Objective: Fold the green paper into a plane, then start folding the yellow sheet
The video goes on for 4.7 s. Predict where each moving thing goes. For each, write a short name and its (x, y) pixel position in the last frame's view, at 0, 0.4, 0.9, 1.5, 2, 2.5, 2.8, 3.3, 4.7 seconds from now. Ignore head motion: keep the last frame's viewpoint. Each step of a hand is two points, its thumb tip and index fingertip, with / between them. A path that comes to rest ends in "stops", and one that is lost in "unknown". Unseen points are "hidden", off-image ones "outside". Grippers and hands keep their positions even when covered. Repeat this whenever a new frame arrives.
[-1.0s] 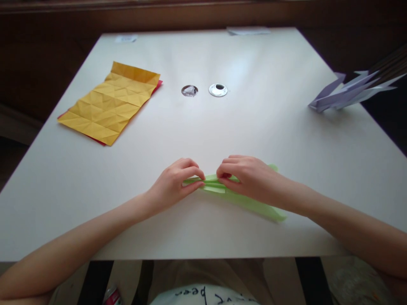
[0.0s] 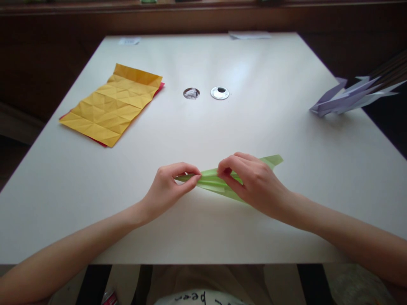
green paper plane: (226, 184) (226, 184) (229, 181) (231, 186) (232, 181) (231, 180) (228, 183) (231, 179) (233, 179)
left hand: (198, 177)/(200, 177) (200, 176)/(200, 177) (201, 179)/(201, 181) (205, 185)/(204, 187) (204, 185)/(202, 187) (203, 184)/(202, 185) (204, 184)/(200, 185) (204, 184)/(205, 184) (203, 183)/(202, 182)
right hand: (223, 172)/(223, 179) (222, 174)/(222, 179) (224, 174)/(224, 180) (216, 183)/(219, 187) (221, 180)/(221, 184) (220, 177)/(218, 182) (220, 176)/(219, 182) (224, 176)/(221, 182) (221, 176)/(228, 183)

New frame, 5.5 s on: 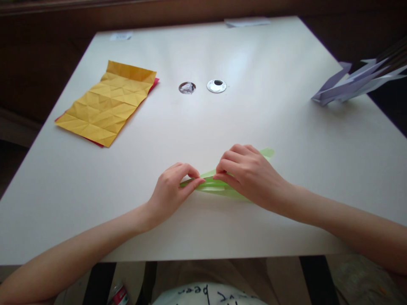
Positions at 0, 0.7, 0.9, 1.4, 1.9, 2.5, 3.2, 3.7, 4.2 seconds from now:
green paper plane: (228, 184) (229, 187) (229, 186) (225, 175) (228, 170) (229, 169) (229, 168) (233, 180) (232, 171)
left hand: (201, 179)/(197, 179) (206, 190)/(209, 184) (206, 187)/(209, 184) (206, 185)/(208, 183) (206, 185)/(209, 182) (205, 186)/(210, 187) (202, 182)/(207, 185) stops
right hand: (216, 172)/(224, 176) (216, 175)/(219, 182) (219, 174)/(218, 181) (227, 183)/(228, 188) (224, 183)/(221, 184) (222, 183)/(221, 185) (219, 181)/(217, 185) (223, 177)/(221, 183) (225, 177)/(220, 183)

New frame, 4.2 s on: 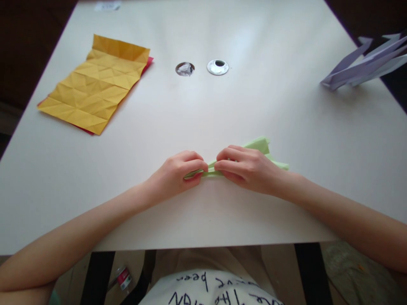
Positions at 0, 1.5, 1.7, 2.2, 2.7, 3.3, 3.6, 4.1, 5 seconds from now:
left hand: (199, 173)/(207, 175) (206, 170)/(208, 171) (206, 170)/(208, 171) (207, 169)/(206, 172) (198, 167)/(198, 169) (193, 168)/(200, 171) (189, 167)/(201, 171) (197, 170)/(201, 167) (201, 169)/(202, 168)

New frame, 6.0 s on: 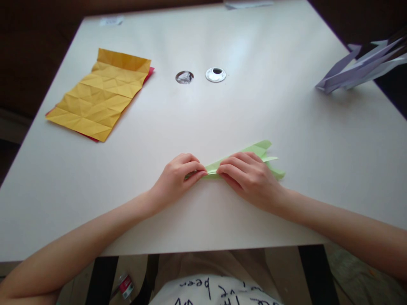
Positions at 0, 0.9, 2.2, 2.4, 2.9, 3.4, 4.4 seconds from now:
green paper plane: (233, 162) (233, 160) (232, 171) (232, 172) (232, 171) (219, 163) (217, 165)
left hand: (205, 172)/(205, 175) (206, 174)/(208, 175) (206, 175)/(209, 178) (205, 176)/(209, 180) (209, 180)/(207, 179) (211, 193)/(217, 190) (194, 229)/(215, 205)
right hand: (224, 172)/(221, 176) (224, 175)/(220, 178) (227, 176)/(220, 180) (227, 177)/(220, 179) (224, 179)/(218, 178) (227, 172)/(223, 174) (237, 217)/(219, 201)

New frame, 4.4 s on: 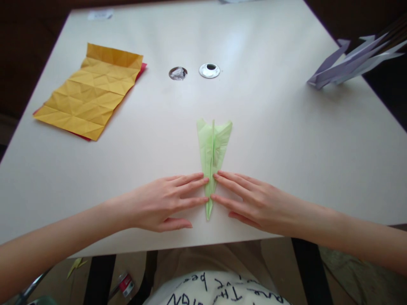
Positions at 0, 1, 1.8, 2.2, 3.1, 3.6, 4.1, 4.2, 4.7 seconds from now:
left hand: (190, 224)/(210, 200) (196, 195)/(212, 177) (197, 177)/(207, 164) (199, 171)/(208, 156) (212, 187)/(211, 156) (214, 200)/(213, 153) (215, 206)/(214, 153) (213, 202)/(214, 153) (192, 164)/(193, 167)
right hand: (231, 212)/(214, 197) (230, 192)/(214, 176) (233, 177)/(215, 161) (228, 175)/(213, 151) (216, 181)/(214, 151) (213, 195)/(214, 148) (213, 198)/(212, 148) (216, 196)/(213, 148) (216, 163)/(227, 165)

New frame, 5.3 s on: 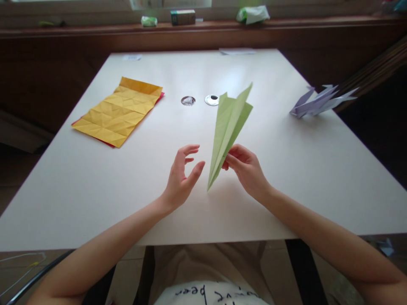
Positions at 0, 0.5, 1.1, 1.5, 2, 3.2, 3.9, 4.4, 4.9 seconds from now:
green paper plane: (228, 129) (254, 144) (242, 139) (237, 142) (275, 164) (247, 127) (257, 137) (254, 143) (306, 113)
left hand: (204, 163)/(199, 146) (207, 167)/(204, 156) (202, 161)/(203, 156) (204, 164)/(205, 157) (187, 159)/(195, 148) (189, 152)/(193, 148) (190, 153)/(194, 150) stops
right hand: (226, 154)/(225, 156) (222, 167)/(222, 161) (237, 152)/(231, 156) (234, 151)/(232, 154) (253, 153)/(257, 163) (241, 141)/(239, 143) (273, 126)/(264, 127) (255, 139)/(259, 132) (293, 117)/(292, 121)

